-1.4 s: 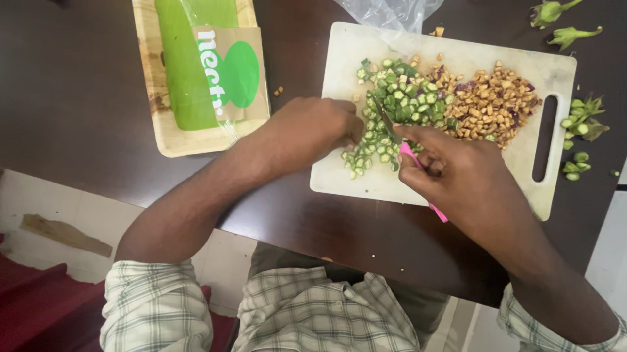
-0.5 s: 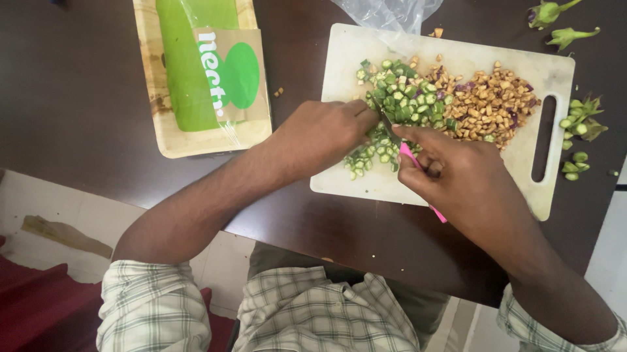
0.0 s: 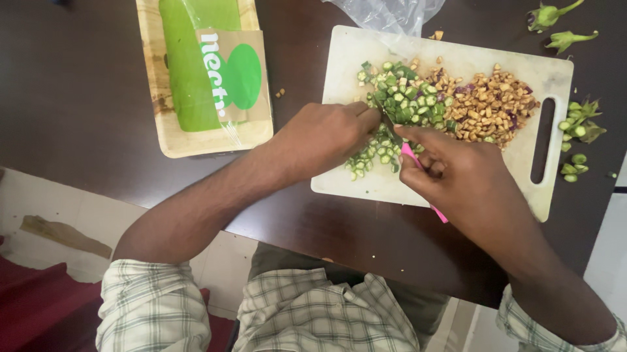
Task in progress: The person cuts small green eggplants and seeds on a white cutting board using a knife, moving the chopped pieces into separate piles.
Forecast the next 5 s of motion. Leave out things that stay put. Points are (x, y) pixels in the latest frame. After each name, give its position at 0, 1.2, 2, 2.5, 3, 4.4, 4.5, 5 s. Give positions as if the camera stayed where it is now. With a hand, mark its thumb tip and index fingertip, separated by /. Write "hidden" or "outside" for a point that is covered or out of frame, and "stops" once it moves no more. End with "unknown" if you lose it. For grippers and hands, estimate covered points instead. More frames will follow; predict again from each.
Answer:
pink-handled knife: (409, 154) (412, 151) (415, 149) (415, 148) (415, 149) (418, 150) (416, 151) (389, 169)
left hand: (370, 136)/(362, 127) (372, 143)/(378, 134) (369, 142)/(375, 128) (368, 147)/(371, 137) (375, 149)/(373, 134) (361, 117)/(372, 112) (355, 118)/(362, 111) (346, 117)/(346, 105)
right hand: (402, 168)/(397, 130) (405, 165)/(401, 127) (408, 164)/(403, 125) (409, 162)/(405, 124) (409, 163)/(406, 125) (410, 165)/(409, 127) (408, 162)/(406, 127) (382, 185)/(377, 150)

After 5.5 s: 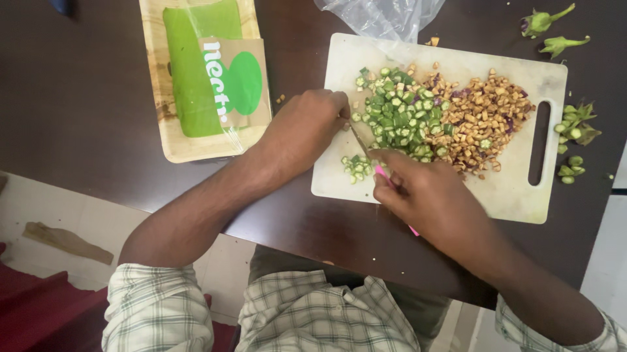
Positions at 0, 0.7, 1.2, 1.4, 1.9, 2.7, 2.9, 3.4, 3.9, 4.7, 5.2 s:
pink-handled knife: (382, 174) (375, 171) (384, 188) (395, 179) (397, 172) (392, 171) (388, 178) (399, 181) (400, 183) (404, 187) (418, 198)
left hand: (345, 120)/(341, 118) (341, 127)/(336, 126) (332, 128)/(335, 126) (334, 125)/(340, 122) (336, 125)/(342, 124) (338, 131)/(349, 139) (341, 132)/(352, 140) (338, 124)/(350, 125) (337, 129)/(352, 137) (351, 130)/(360, 133) (347, 132)/(364, 136)
right hand: (376, 188)/(371, 154) (372, 182)/(367, 156) (377, 199)/(374, 182) (392, 192)/(385, 163) (391, 184)/(384, 152) (387, 185)/(382, 153) (381, 190)/(374, 160) (390, 192)/(384, 161) (390, 195)/(381, 162) (395, 199)/(387, 167) (415, 208)/(398, 179)

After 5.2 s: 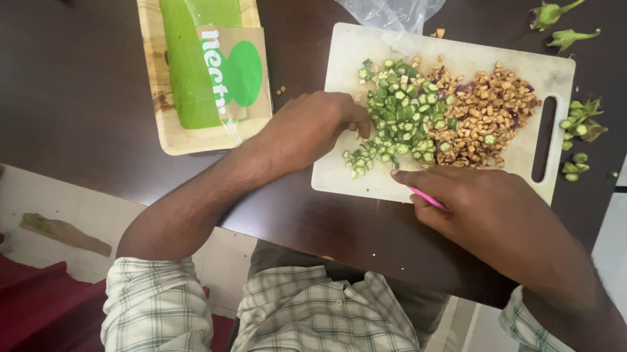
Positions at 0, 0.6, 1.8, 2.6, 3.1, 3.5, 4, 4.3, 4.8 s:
pink-handled knife: (419, 194) (423, 199) (424, 196) (429, 197) (420, 184) (423, 184) (417, 183) (415, 182) (391, 177)
left hand: (348, 126)/(365, 130) (342, 124)/(361, 128) (351, 156)/(362, 151) (355, 137)/(369, 134) (353, 133)/(367, 126) (351, 137)/(362, 133) (349, 134)/(355, 130) (349, 124)/(357, 114) (344, 126)/(356, 109)
right hand: (416, 204)/(400, 175) (419, 210)/(403, 182) (419, 208)/(409, 179) (432, 211)/(418, 182) (419, 198)/(409, 171) (415, 197)/(407, 165) (411, 195)/(405, 167) (405, 194)/(400, 164) (391, 193)/(377, 154)

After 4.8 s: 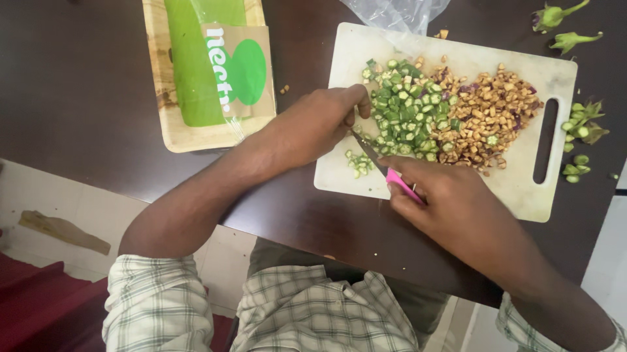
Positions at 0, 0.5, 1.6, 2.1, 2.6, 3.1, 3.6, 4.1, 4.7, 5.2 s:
pink-handled knife: (395, 178) (386, 177) (412, 177) (410, 178) (415, 180) (411, 175) (393, 159) (373, 132) (410, 160) (418, 157)
left hand: (348, 126)/(361, 110) (345, 131)/(350, 117) (346, 129)/(355, 129) (366, 136)/(376, 119) (365, 134)/(371, 123) (347, 115)/(355, 105) (340, 115)/(343, 107) (341, 113)/(342, 106) (344, 112)/(355, 98) (337, 120)/(349, 112)
right hand: (395, 194)/(381, 156) (384, 192)/(378, 164) (409, 193)/(400, 157) (408, 194)/(396, 157) (407, 196)/(396, 156) (410, 192)/(400, 156) (389, 174)/(382, 137) (379, 161)/(370, 133) (402, 172)/(394, 139) (409, 169)/(405, 135)

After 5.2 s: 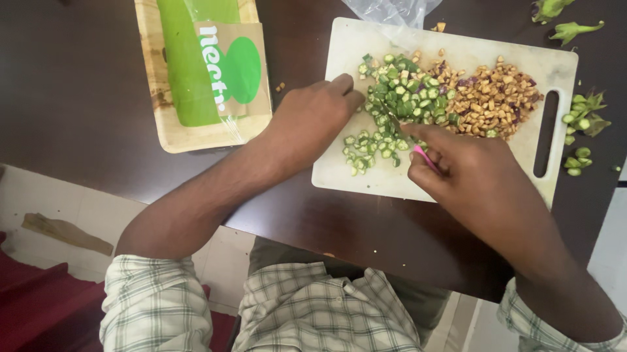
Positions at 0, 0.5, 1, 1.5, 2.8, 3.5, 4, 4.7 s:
pink-handled knife: (419, 152) (435, 154) (433, 155) (428, 156) (392, 157) (407, 173) (431, 152) (434, 154)
left hand: (336, 115)/(349, 106) (356, 117)/(368, 97) (371, 123)/(367, 106) (373, 128)/(365, 110) (349, 115)/(341, 111) (345, 114)/(345, 111) (361, 138)/(360, 133) (394, 125)/(396, 111)
right hand: (410, 164)/(406, 129) (430, 170)/(424, 130) (423, 170)/(421, 132) (416, 169)/(414, 133) (387, 170)/(378, 142) (400, 185)/(391, 150) (425, 164)/(417, 126) (428, 168)/(421, 126)

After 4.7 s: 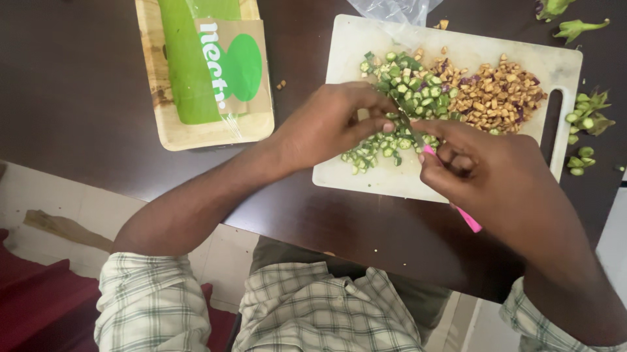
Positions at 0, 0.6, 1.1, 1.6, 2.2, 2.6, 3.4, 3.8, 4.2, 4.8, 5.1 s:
pink-handled knife: (432, 154) (448, 149) (447, 149) (446, 150) (443, 151) (442, 152) (439, 156) (440, 154) (414, 167) (393, 168) (401, 169)
left hand: (392, 126)/(393, 111) (375, 142)/(385, 129) (371, 150)/(388, 136) (378, 141)/(391, 128) (367, 135)/(403, 119) (365, 133)/(398, 109) (333, 106)/(359, 69) (336, 96)/(361, 50) (342, 106)/(357, 90) (349, 103)/(363, 88) (354, 110)/(363, 97)
right hand: (426, 168)/(419, 127) (441, 160)/(439, 115) (439, 162)/(438, 117) (437, 161)/(435, 118) (435, 163)/(433, 120) (431, 163)/(428, 121) (429, 167)/(426, 126) (431, 166)/(427, 122) (404, 177)/(395, 140) (388, 181)/(376, 149) (391, 180)/(382, 145)

